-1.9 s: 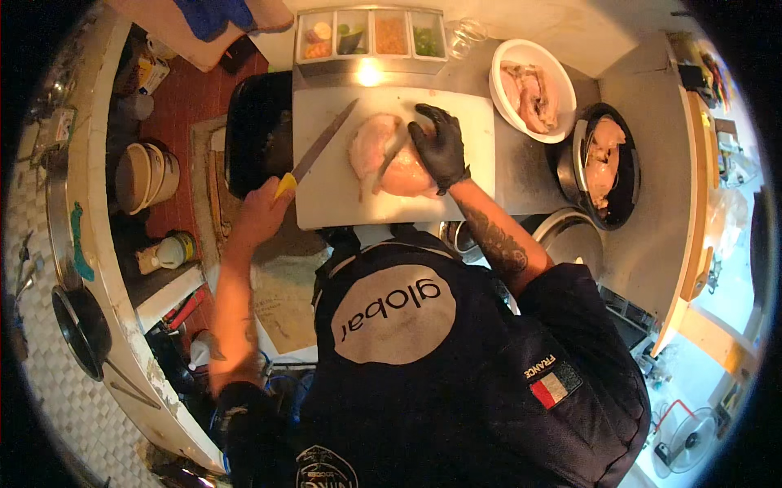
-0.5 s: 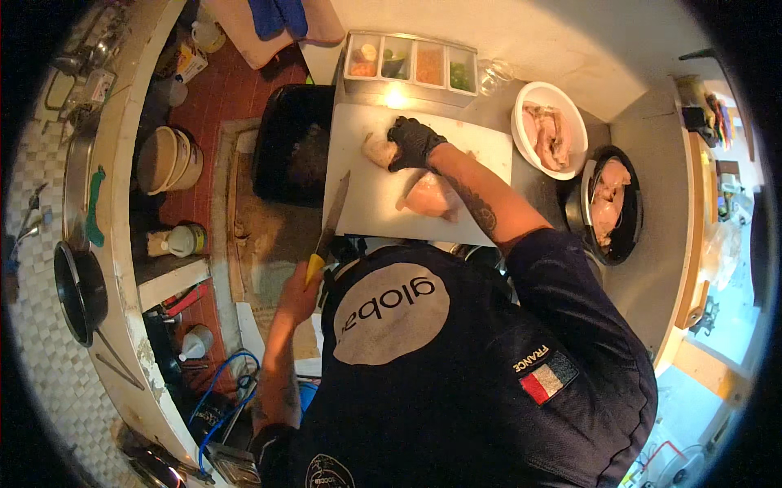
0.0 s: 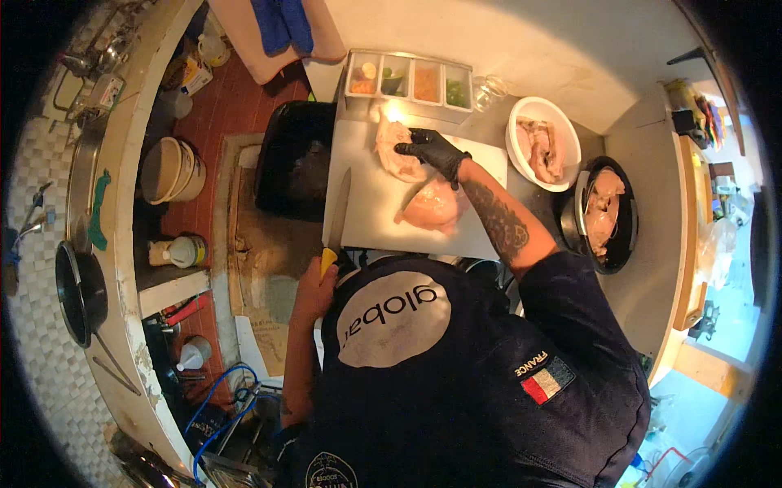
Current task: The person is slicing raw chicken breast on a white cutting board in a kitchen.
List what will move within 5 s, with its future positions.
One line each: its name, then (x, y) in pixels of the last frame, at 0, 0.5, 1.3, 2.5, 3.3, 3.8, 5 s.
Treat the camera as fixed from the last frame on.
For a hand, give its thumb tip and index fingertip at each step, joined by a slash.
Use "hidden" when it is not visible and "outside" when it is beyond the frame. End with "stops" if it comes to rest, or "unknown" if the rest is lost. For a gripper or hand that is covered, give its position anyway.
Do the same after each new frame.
yellow-handled knife: (336, 222) (340, 214) (238, 279) (219, 255) (384, 195) (342, 215) (411, 206)
raw chicken slice: (395, 148) (474, 146) (158, 214) hidden hidden hidden hidden
left hand: (335, 265)/(327, 266) (339, 262)/(332, 261) (255, 312)/(254, 308) (230, 297)/(231, 296) (350, 230)/(342, 223) (308, 256)/(302, 245) (378, 253)/(371, 239)
right hand: (398, 148)/(400, 141) (486, 128)/(456, 120) (162, 217)/(163, 209) (197, 168)/(200, 160) (425, 219)/(469, 189) (426, 210)/(460, 186) (439, 200)/(457, 191)

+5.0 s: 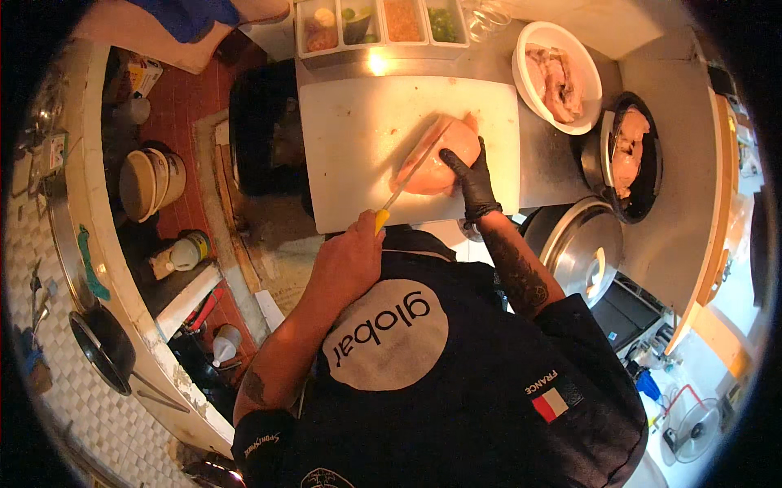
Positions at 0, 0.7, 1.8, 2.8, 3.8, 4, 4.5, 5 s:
yellow-handled knife: (411, 173) (408, 176) (424, 139) (378, 193) (309, 180) (317, 185) (251, 214) (216, 303)
raw chicken slice: hidden hidden hidden (399, 141) (377, 138) (371, 114) (159, 190) (102, 324)
left hand: (381, 237)/(370, 220) (381, 238)/(369, 225) (404, 190)/(391, 183) (361, 236)/(351, 232) (312, 223)/(311, 235) (317, 228)/(310, 232) (269, 260)/(273, 255) (233, 318)/(243, 317)
right hand: (442, 155)/(461, 137) (443, 156)/(467, 137) (437, 158)/(459, 135) (455, 152)/(486, 132) (394, 152)/(382, 118) (383, 117)/(379, 92) (162, 197)/(158, 178) (101, 316)/(97, 321)

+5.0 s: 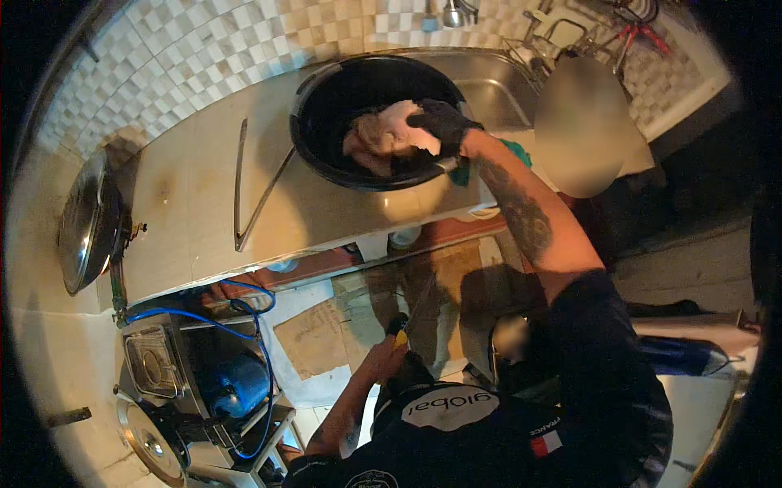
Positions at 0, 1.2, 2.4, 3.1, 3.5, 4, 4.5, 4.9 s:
yellow-handled knife: (413, 317) (554, 436) (552, 457) (533, 454) (533, 449) (541, 416) (537, 402) (542, 412)
raw chicken slice: hidden hidden hidden hidden (563, 452) (563, 452) (552, 441) (574, 412)
left hand: (409, 346)/(397, 347) (534, 439)/(536, 428) (533, 465)/(531, 458) (523, 460)/(521, 452) (512, 454)/(510, 447) (525, 419)/(520, 412) (515, 421)/(505, 416) (523, 427)/(516, 420)
right hand: (420, 133)/(411, 117) (545, 466)/(540, 462) (540, 455)/(552, 459) (539, 455)/(551, 459) (540, 454)/(551, 459) (560, 447)/(572, 442) (542, 443)/(541, 436) (586, 415)/(593, 401)

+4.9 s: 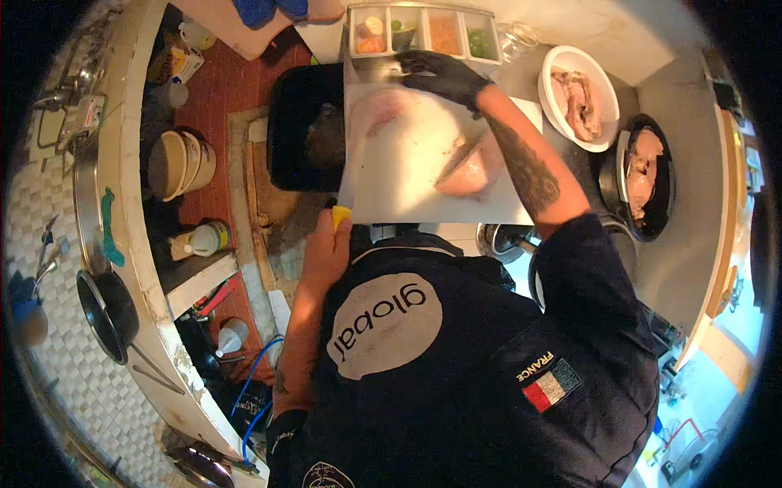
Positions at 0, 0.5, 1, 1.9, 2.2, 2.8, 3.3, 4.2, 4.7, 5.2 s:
yellow-handled knife: (348, 174) (439, 166) (449, 189) (465, 159) (452, 177) (399, 199) (348, 177) (410, 175) (454, 183) (471, 163)
raw chicken slice: hidden hidden hidden hidden (462, 146) (462, 146) (439, 164) (379, 143) stops
left hand: (347, 220)/(339, 221) (407, 218)/(395, 210) (422, 238)/(410, 232) (439, 203)/(428, 197) (423, 227)/(415, 222) (375, 245)/(367, 234) (345, 224)/(338, 223) (378, 224)/(367, 215) (416, 236)/(409, 230) (439, 215)/(428, 209)
right hand: (405, 82)/(400, 59) (488, 163)/(511, 145) (469, 163)/(495, 149) (466, 161)/(492, 147) (470, 162)/(494, 148) (498, 150)/(504, 140) (454, 163)/(442, 152) (511, 154)/(523, 138) (472, 160)/(499, 147) (473, 161)/(497, 149)

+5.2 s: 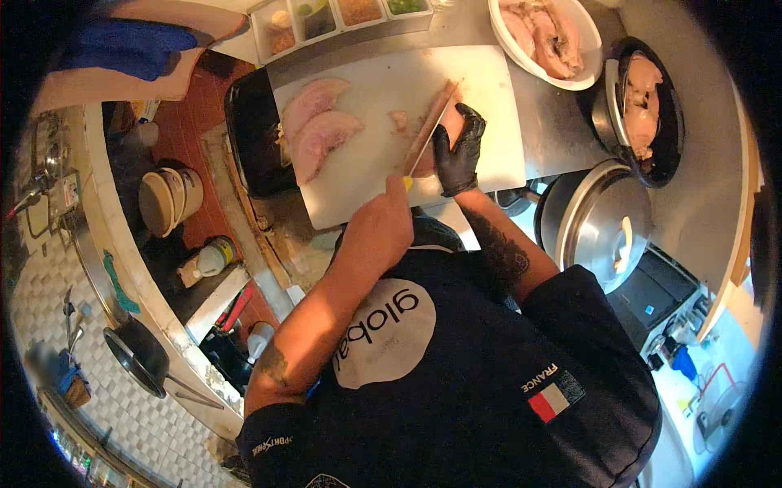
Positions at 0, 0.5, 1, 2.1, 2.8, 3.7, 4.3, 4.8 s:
yellow-handled knife: (429, 134) (425, 141) (420, 140) (296, 141) (263, 201) (286, 193) (309, 168) (352, 184)
raw chicken slice: (312, 101) (312, 101) (312, 101) (312, 101) (312, 101) (310, 107) (572, 43) (572, 43)
raw chicken slice: hidden hidden (416, 129) (404, 138) (360, 109) (353, 97) (534, 20) (534, 20)
left hand: (404, 201)/(393, 197) (398, 208)/(389, 199) (399, 196)/(391, 186) (303, 204)/(296, 205) (288, 247)/(291, 255) (302, 246)/(295, 245) (317, 225)/(311, 225) (340, 235)/(330, 223)
right hand: (437, 128)/(462, 108) (436, 130)/(460, 108) (431, 127)/(457, 105) (423, 134)/(394, 115) (351, 120)/(327, 110) (337, 107)/(329, 81) (568, 19)/(584, 23) (468, 109)/(484, 86)

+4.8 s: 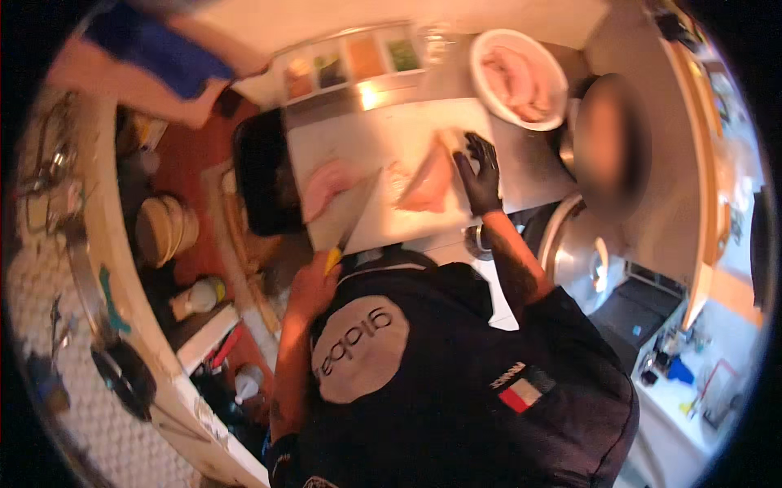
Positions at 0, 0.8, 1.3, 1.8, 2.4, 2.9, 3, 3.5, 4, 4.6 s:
yellow-handled knife: (353, 222) (354, 213) (353, 213) (349, 227) (334, 265) (272, 335) (263, 329) (243, 350) (230, 330) (264, 253)
raw chicken slice: (326, 185) (326, 185) (326, 185) (326, 185) (325, 198) (333, 209) (287, 217) (103, 380) (143, 391) hidden
raw chicken slice: (513, 73) (513, 73) (507, 77) (392, 89) (335, 183) (328, 204) (282, 212) (101, 379) (142, 392) hidden
left hand: (340, 267)/(332, 257) (341, 261)/(331, 256) (343, 262)/(332, 254) (338, 272)/(327, 262) (317, 314)/(308, 302) (288, 349)/(286, 347) (283, 350)/(281, 349) (256, 363)/(258, 362) (249, 352)/(253, 348) (270, 301)/(267, 298)
right hand: (456, 156)/(469, 136) (544, 73)/(557, 55) (501, 82)/(505, 63) (401, 92)/(383, 69) (354, 187)/(323, 170) (325, 208)/(330, 188) (284, 217)/(282, 197) (96, 363)/(96, 352) (110, 359)/(106, 350) (502, 145)/(505, 131)

